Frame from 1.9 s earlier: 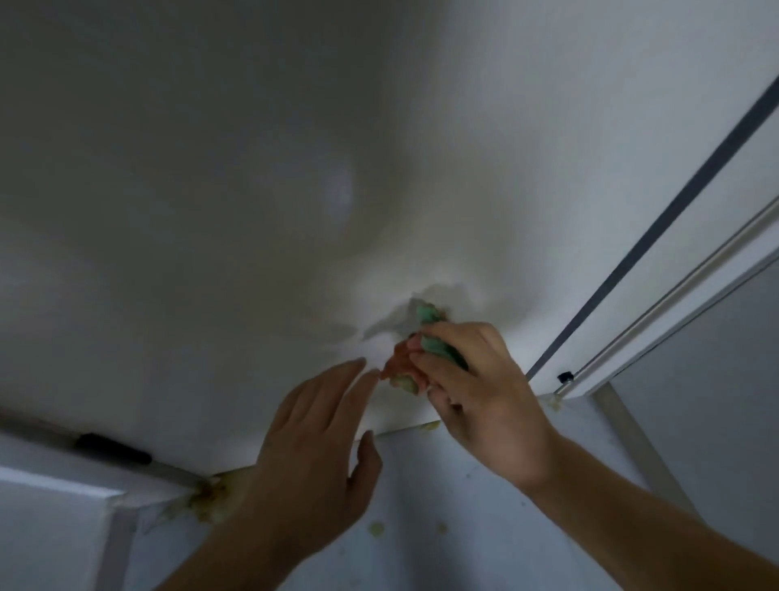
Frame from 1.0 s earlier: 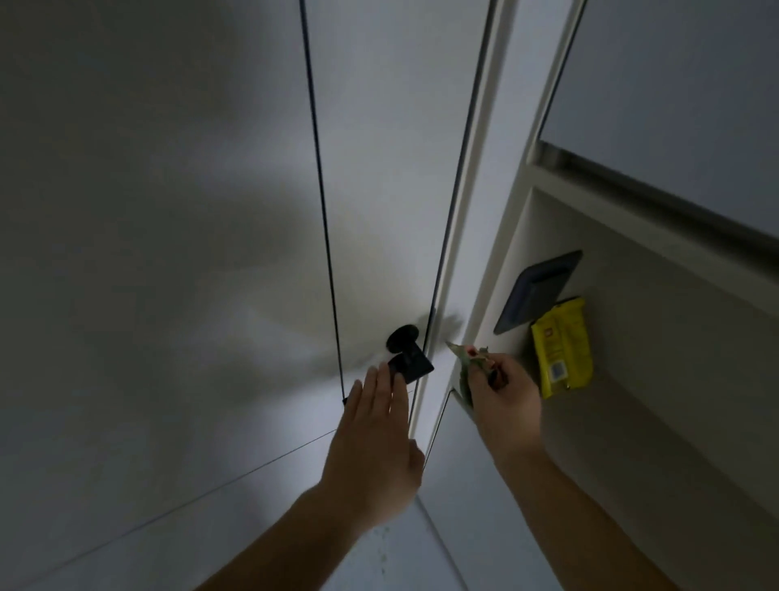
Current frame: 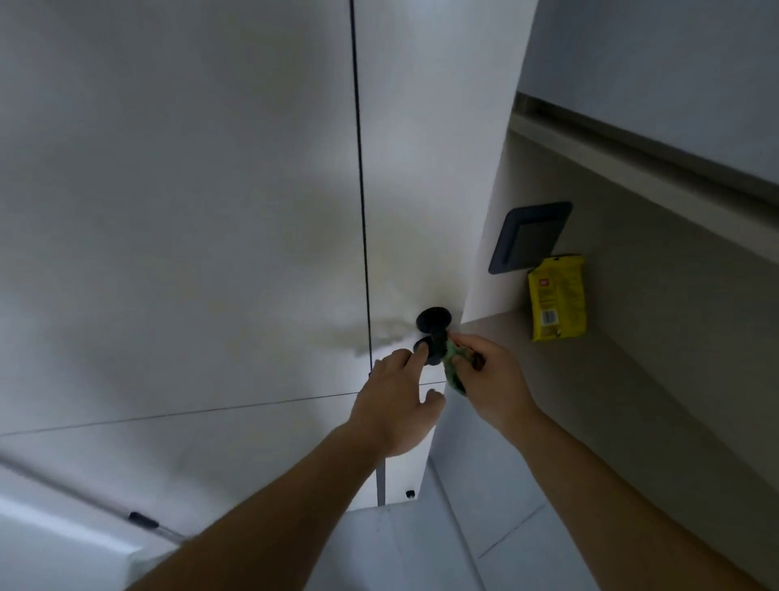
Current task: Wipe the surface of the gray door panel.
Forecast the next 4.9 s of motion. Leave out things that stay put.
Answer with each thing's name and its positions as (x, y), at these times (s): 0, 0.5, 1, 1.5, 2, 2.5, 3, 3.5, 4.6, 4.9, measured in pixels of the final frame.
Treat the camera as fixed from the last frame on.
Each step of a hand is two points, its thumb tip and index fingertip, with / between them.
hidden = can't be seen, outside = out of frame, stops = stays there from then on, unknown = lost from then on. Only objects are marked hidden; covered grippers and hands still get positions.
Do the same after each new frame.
green and red cleaning cloth: (458, 363) (576, 557) outside hidden hidden hidden hidden hidden hidden hidden
door with black stripe and handle: (243, 262) (239, 303) (176, 412) outside outside outside hidden hidden hidden hidden
left hand: (435, 389)/(427, 345) outside/(451, 559) outside unknown
right hand: (459, 358)/(442, 346) (572, 541)/(557, 528) outside unknown

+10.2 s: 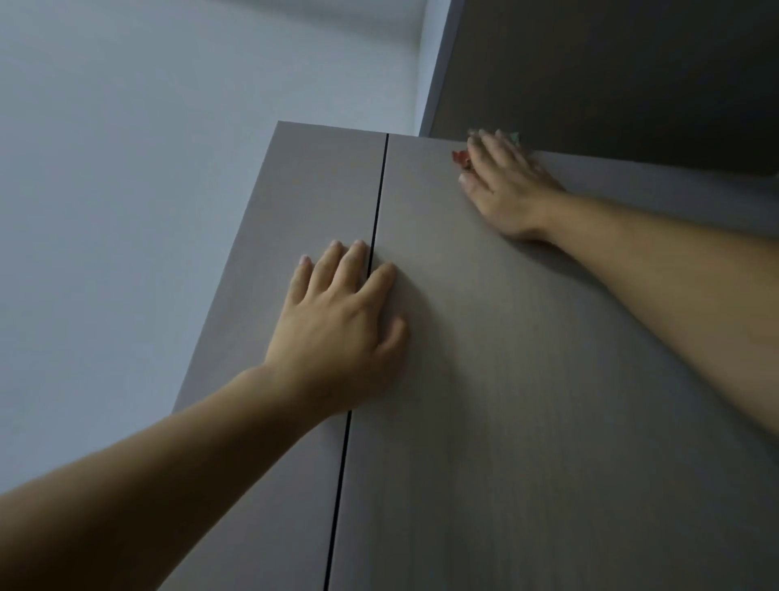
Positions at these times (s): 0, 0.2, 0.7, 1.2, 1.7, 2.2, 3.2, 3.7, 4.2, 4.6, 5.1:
green and red cleaning cloth: (483, 150) (458, 228) (511, 192) (542, 165) (547, 181) (585, 220) (699, 175) (732, 204) outside outside outside
left hand: (407, 311)/(395, 258) (449, 314)/(438, 256) (474, 324)/(446, 260) (543, 323)/(506, 260) (537, 327)/(506, 261) (600, 331)/(559, 261) (756, 345)/(681, 274) outside/(720, 288) outside/(776, 293) outside outside/(768, 356)
right hand: (461, 171)/(475, 134) (450, 269)/(437, 210) (499, 225)/(496, 180) (517, 187)/(527, 153) (523, 208)/(528, 168) (574, 255)/(558, 204) (675, 196)/(678, 161) (715, 231)/(698, 191) outside/(750, 228) outside outside

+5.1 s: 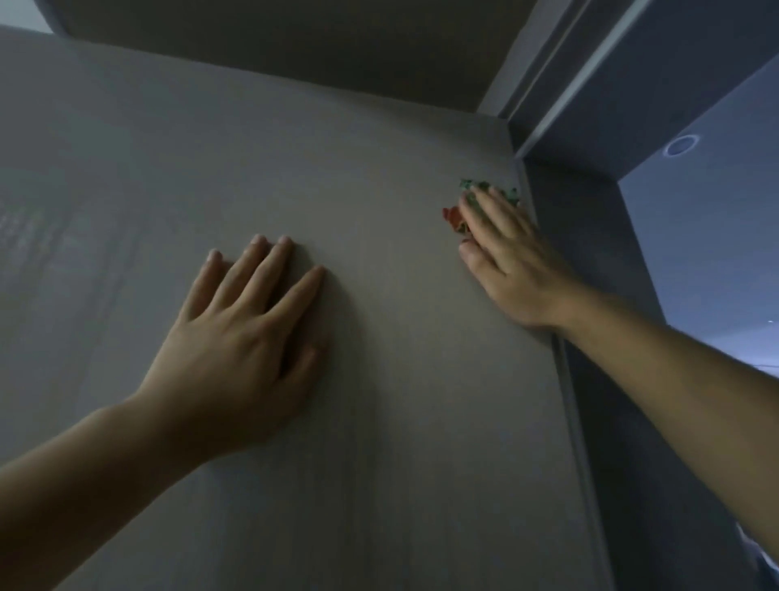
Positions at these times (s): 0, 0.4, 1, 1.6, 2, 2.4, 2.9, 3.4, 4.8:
green and red cleaning cloth: (477, 205) (477, 209) (393, 209) (286, 283) (240, 299) (200, 283) (183, 232) (194, 165) outside
left hand: (320, 339)/(314, 274) (318, 347)/(316, 285) (247, 349)/(255, 276) (167, 358)/(170, 276) (137, 360)/(160, 286) (79, 369)/(98, 281) (18, 367)/(43, 279) outside/(15, 287) outside
right hand: (460, 247)/(466, 199) (454, 244)/(469, 201) (358, 253)/(376, 200) (274, 350)/(271, 279) (231, 373)/(228, 298) (179, 363)/(191, 287) (159, 294)/(181, 230) (152, 210)/(198, 167) outside

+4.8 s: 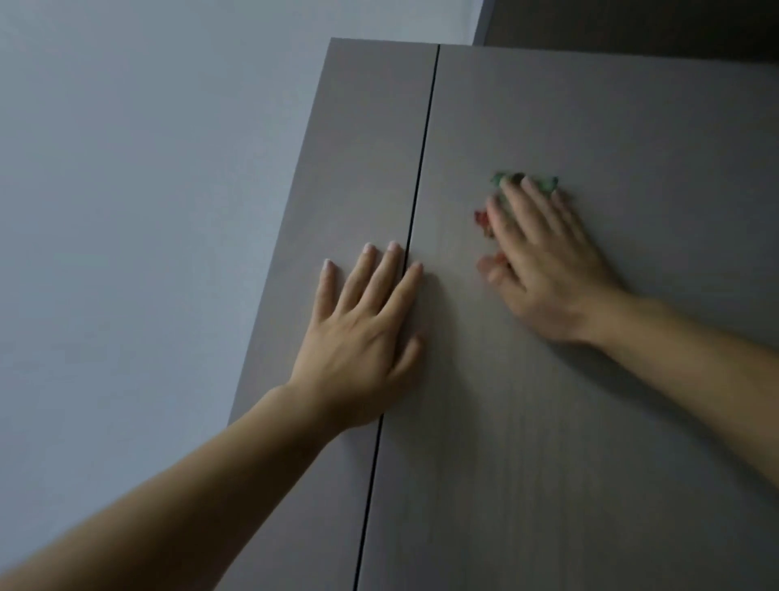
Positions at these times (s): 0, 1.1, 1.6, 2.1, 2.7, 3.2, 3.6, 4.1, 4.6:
green and red cleaning cloth: (511, 210) (334, 156) (384, 226) (359, 292) (309, 207) (365, 230) (441, 271) (431, 343) (488, 377)
left hand: (425, 325)/(415, 256) (327, 422)/(315, 350) (330, 427)/(320, 355) (318, 449)/(304, 375) (302, 483)/(289, 405) (305, 484)/(287, 407) (322, 479)/(302, 402) (376, 480)/(366, 403) (437, 479)/(431, 400)
right hand: (479, 261)/(495, 202) (318, 197)/(327, 146) (368, 285)/(382, 225) (357, 360)/(344, 296) (309, 253)/(300, 202) (345, 285)/(351, 226) (415, 336)/(422, 271) (417, 411)/(411, 337) (489, 446)/(469, 371)

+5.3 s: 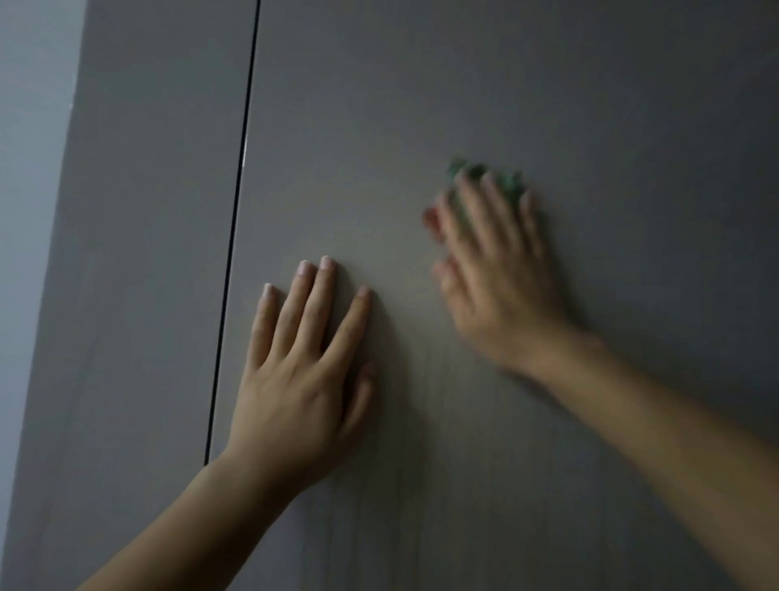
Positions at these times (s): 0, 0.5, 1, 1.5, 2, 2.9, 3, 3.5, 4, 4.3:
green and red cleaning cloth: (472, 199) (492, 282) (577, 251) (679, 221) (772, 220) outside outside (760, 444) (757, 405) (731, 433)
left hand: (365, 359)/(352, 288) (435, 370)/(424, 302) (494, 375)/(481, 307) (536, 383)/(518, 316) (630, 395)/(611, 331) (724, 436)/(703, 369) (732, 457)/(707, 387) (698, 509)/(686, 430) (685, 508)/(674, 428) (678, 514)/(674, 426)
right hand: (440, 259)/(451, 195) (477, 345)/(468, 274) (563, 312)/(554, 247) (645, 271)/(646, 214) (730, 265)/(741, 215) outside outside/(771, 397) (758, 499)/(732, 436) (741, 458)/(730, 395) (717, 497)/(707, 428)

